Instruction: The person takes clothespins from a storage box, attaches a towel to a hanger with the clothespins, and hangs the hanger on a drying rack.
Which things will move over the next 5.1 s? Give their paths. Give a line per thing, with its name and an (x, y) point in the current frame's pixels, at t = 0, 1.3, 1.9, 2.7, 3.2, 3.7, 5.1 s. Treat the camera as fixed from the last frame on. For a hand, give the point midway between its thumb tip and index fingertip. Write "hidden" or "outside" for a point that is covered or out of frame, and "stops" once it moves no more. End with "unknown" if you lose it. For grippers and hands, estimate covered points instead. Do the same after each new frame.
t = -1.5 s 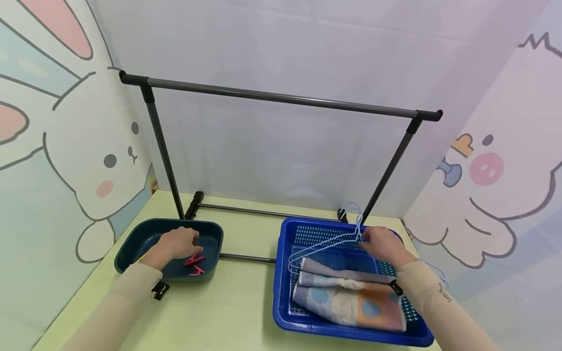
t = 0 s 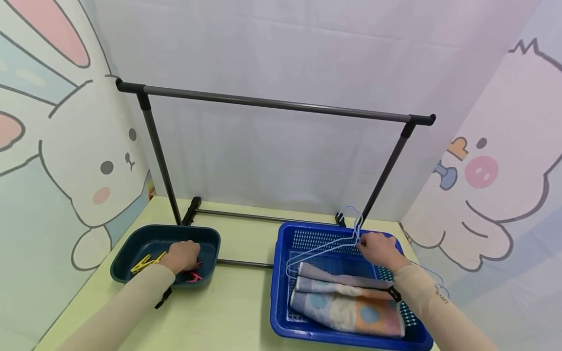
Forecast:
light blue wire hanger: (355, 243) (354, 240) (355, 236) (360, 230) (360, 226) (360, 224) (359, 221)
red clothespin: (198, 264) (198, 261) (198, 254) (197, 244) (205, 233) (220, 231) (261, 227)
left hand: (192, 265) (194, 265) (192, 257) (195, 252) (204, 242) (219, 236) (262, 222)
right hand: (363, 252) (359, 246) (362, 238) (368, 231) (369, 226) (368, 224) (362, 220)

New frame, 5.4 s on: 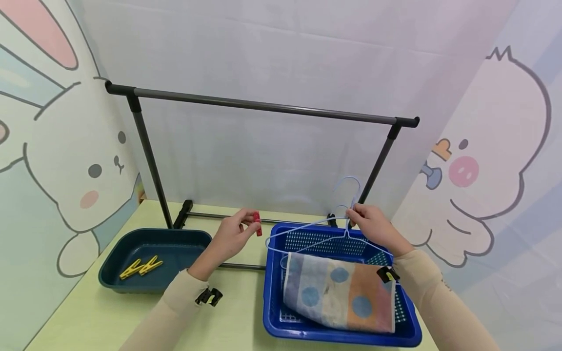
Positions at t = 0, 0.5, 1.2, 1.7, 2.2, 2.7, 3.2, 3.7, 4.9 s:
red clothespin: (257, 224) (267, 226) (278, 231) (285, 240) (291, 247) (292, 251) (292, 252) stops
left hand: (258, 221) (269, 225) (281, 237) (289, 245) (292, 251) (295, 254) (295, 254) stops

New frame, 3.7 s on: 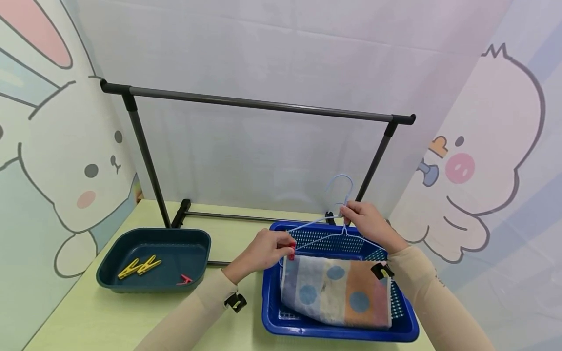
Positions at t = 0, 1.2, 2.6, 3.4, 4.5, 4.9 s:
left hand: (295, 253) (296, 256) (282, 249) (251, 239) (198, 236) (179, 243)

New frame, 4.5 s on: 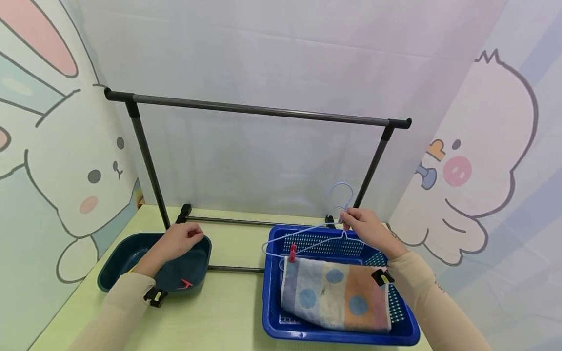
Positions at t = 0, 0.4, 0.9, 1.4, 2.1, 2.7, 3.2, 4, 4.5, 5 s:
yellow clothespin: (132, 273) (132, 273) (132, 273) (132, 273) (129, 277) hidden hidden (146, 258) (159, 247) (171, 237)
left hand: (200, 239) (181, 246) (159, 254) (144, 262) (136, 268) (133, 270) unknown

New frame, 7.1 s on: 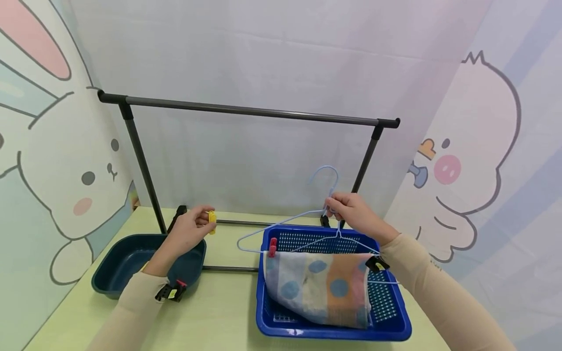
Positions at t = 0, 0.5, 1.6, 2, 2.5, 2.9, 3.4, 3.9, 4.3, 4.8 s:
light blue wire hanger: (326, 211) (329, 203) (326, 195) (322, 197) (317, 201) (312, 205) (309, 199) (312, 190) (304, 193) (302, 194)
polka-dot striped towel: (317, 288) (318, 283) (312, 278) (309, 278) (307, 281) (304, 284) (302, 282) (301, 276) (295, 278) (294, 279)
red clothespin: (272, 247) (274, 239) (268, 230) (262, 236) (258, 235) (255, 234) (251, 232) (248, 223) (242, 227) (241, 227)
yellow clothespin: (212, 220) (214, 213) (249, 212) (268, 219) (287, 229) (299, 236) (307, 239) (305, 236) stops
left hand: (213, 218) (214, 209) (248, 211) (269, 219) (291, 229) (304, 240) (311, 244) (310, 239) (308, 234) (311, 232)
right hand: (328, 207) (331, 201) (329, 190) (324, 192) (317, 195) (312, 199) (310, 194) (313, 184) (305, 187) (304, 188)

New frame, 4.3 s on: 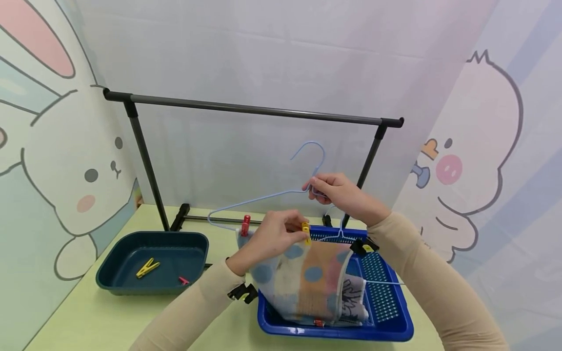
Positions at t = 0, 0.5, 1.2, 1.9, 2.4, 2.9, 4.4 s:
light blue wire hanger: (307, 192) (305, 193) (302, 196) (302, 198) stops
yellow clothespin: (306, 233) (310, 232) (318, 238) (326, 242) (331, 244) stops
left hand: (311, 233) (314, 231) (323, 237) (332, 241) (335, 246) (337, 248) (332, 244)
right hand: (308, 186) (307, 188) (304, 191) (302, 193) stops

